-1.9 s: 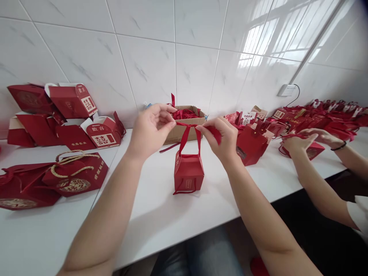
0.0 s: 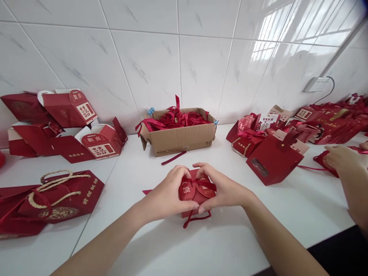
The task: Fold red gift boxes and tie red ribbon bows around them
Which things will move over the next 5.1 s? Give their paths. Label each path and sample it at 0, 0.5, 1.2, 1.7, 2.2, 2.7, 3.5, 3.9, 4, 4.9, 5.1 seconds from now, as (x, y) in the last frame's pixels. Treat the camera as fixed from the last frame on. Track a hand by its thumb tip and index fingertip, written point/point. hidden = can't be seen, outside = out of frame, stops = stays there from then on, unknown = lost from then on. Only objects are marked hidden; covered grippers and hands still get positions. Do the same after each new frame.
small red gift box: (195, 194) (196, 193) (199, 198) (199, 199) (198, 196) (198, 198) (198, 198) (199, 201) stops
red satin ribbon: (194, 182) (195, 183) (197, 186) (197, 186) (198, 185) (197, 187) (197, 189) (199, 192) (199, 192) (203, 190) (204, 187)
left hand: (200, 206)/(191, 185) (200, 202)/(194, 188) (193, 187)/(194, 189) (194, 186)/(193, 189) (187, 171)/(183, 173) (186, 176)/(167, 187) (187, 187)/(169, 193) (187, 191)/(169, 194) (188, 191)/(169, 194) (193, 190)/(176, 204) (191, 188)/(182, 192)
right hand: (202, 216)/(196, 181) (200, 215)/(200, 186) (203, 188)/(204, 189) (203, 187)/(205, 191) (212, 179)/(218, 183) (210, 188)/(221, 193) (214, 190)/(220, 194) (221, 192)/(221, 200) (222, 190)/(221, 197) (211, 169)/(209, 176) (208, 174)/(203, 174)

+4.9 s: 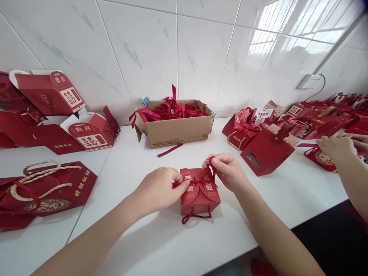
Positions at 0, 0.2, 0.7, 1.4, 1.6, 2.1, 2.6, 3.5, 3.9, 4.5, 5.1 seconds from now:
red satin ribbon: (201, 180) (202, 177) (207, 174) (207, 180) (206, 180) (205, 181) (203, 179) stops
left hand: (191, 181)/(174, 193) (189, 178)/(180, 183) (209, 185)/(207, 196) (206, 185)/(193, 198) (208, 187)/(192, 201) (208, 194)/(190, 201) (205, 160)/(202, 162) (194, 161)/(194, 169) (192, 178)/(187, 184) (194, 174)/(189, 180) (209, 166)/(204, 159)
right hand: (210, 160)/(207, 166) (206, 164)/(201, 165) (203, 163)/(202, 160) (205, 161)/(203, 161) (206, 160)/(204, 163) (203, 166)/(202, 164) (201, 170)/(199, 170) (204, 173)/(203, 175) (203, 174)/(202, 178) (201, 173)/(199, 174) (201, 177)/(195, 182)

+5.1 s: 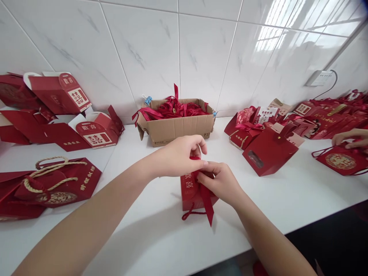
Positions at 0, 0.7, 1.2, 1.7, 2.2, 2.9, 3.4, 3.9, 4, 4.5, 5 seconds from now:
small red gift box: (198, 189) (196, 191) (195, 192) (198, 190) (198, 190) (196, 190) (195, 190) (196, 190) (197, 190) (198, 189) (199, 199)
red satin ribbon: (199, 176) (199, 175) (197, 175) (198, 170) (195, 169) (194, 167) (197, 168) (197, 171) (198, 172) (200, 173) (197, 184)
left hand: (205, 164)/(202, 158) (202, 154)/(203, 150) (200, 169)/(193, 169) (197, 171)/(192, 170) (197, 171)/(197, 170) (196, 169)/(197, 149) (197, 169)/(192, 171) (193, 176)/(194, 182) (193, 177)/(193, 184) (192, 181)/(188, 187) (187, 180)/(190, 186)
right hand: (199, 175)/(193, 180) (195, 168)/(203, 181) (192, 171)/(192, 177) (199, 170)/(206, 165) (199, 173)/(196, 173) (199, 170)/(198, 171) (202, 166)/(203, 168) (201, 172)/(201, 166) (202, 172)/(201, 166) (209, 166)/(209, 162) (208, 171)/(205, 173)

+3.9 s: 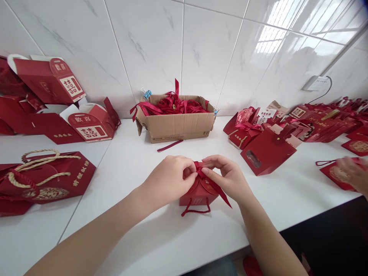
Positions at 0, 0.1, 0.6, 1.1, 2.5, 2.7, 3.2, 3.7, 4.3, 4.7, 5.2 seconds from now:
small red gift box: (198, 188) (198, 188) (199, 187) (200, 196) (202, 194) (202, 195) (200, 199) stops
red satin ribbon: (199, 169) (200, 169) (201, 171) (198, 182) (202, 184) (202, 183) (204, 183) (205, 181) stops
left hand: (194, 173)/(195, 180) (194, 175)/(194, 181) (193, 178)/(190, 184) (188, 177)/(191, 183) (186, 185)/(181, 191) (193, 183)/(188, 187) (198, 182)/(195, 189) (197, 184)/(193, 189) (200, 182)/(194, 188) (202, 182)/(193, 188) (199, 180)/(195, 186)
right hand: (203, 169)/(202, 164) (204, 170)/(203, 163) (210, 164)/(210, 160) (210, 169)/(206, 170) (221, 173)/(220, 175) (219, 169)/(218, 170) (207, 199)/(205, 194) (218, 198)/(206, 189) (215, 198)/(204, 189) (219, 199)/(207, 189) (208, 188)/(208, 192)

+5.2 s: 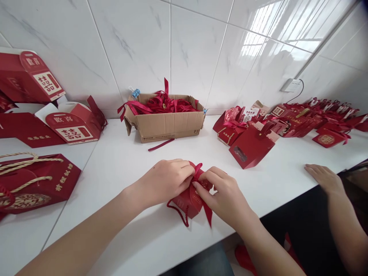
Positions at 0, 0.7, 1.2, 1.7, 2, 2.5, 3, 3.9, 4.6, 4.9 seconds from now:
left hand: (191, 175)/(186, 181) (189, 179)/(187, 185) (190, 179)/(188, 185) (191, 178)/(188, 185) (188, 182)/(188, 186) (177, 179)/(179, 188) (193, 164)/(175, 174) (194, 159)/(188, 167) (191, 178)/(182, 177) (188, 180)/(187, 184)
right hand: (199, 183)/(199, 186) (198, 180)/(200, 187) (202, 180)/(200, 185) (204, 183)/(199, 186) (204, 186)/(193, 178) (202, 187)/(192, 181) (202, 186)/(190, 179) (201, 186)/(189, 179) (205, 171)/(202, 169) (205, 178)/(211, 182)

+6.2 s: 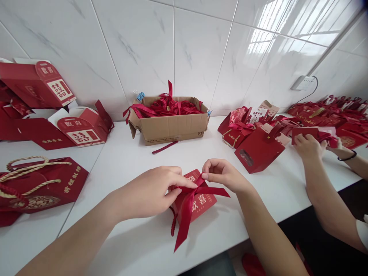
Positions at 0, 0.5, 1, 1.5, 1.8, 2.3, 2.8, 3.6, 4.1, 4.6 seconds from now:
small red gift box: (194, 196) (194, 196) (194, 194) (194, 193) (194, 193) (195, 193) (196, 192) (199, 189) (198, 183) (198, 184)
red satin ribbon: (195, 188) (196, 188) (196, 184) (199, 181) (199, 181) (200, 180) (197, 183) (198, 179) (196, 174) (196, 175)
left hand: (181, 188)/(199, 190) (178, 188)/(201, 191) (184, 184)/(197, 186) (200, 181)/(193, 185) (199, 180)/(192, 187) (204, 180)/(194, 187) (187, 183)/(191, 183) (199, 203)/(196, 162) (188, 181)/(170, 192) (176, 191)/(157, 203)
right hand: (202, 176)/(207, 177) (208, 173)/(212, 175) (209, 165)/(213, 169) (203, 161)/(208, 166) (203, 162)/(208, 167) (205, 162)/(210, 168) (207, 163)/(211, 170) (207, 177)/(201, 158) (200, 176)/(199, 173) (201, 175)/(199, 173)

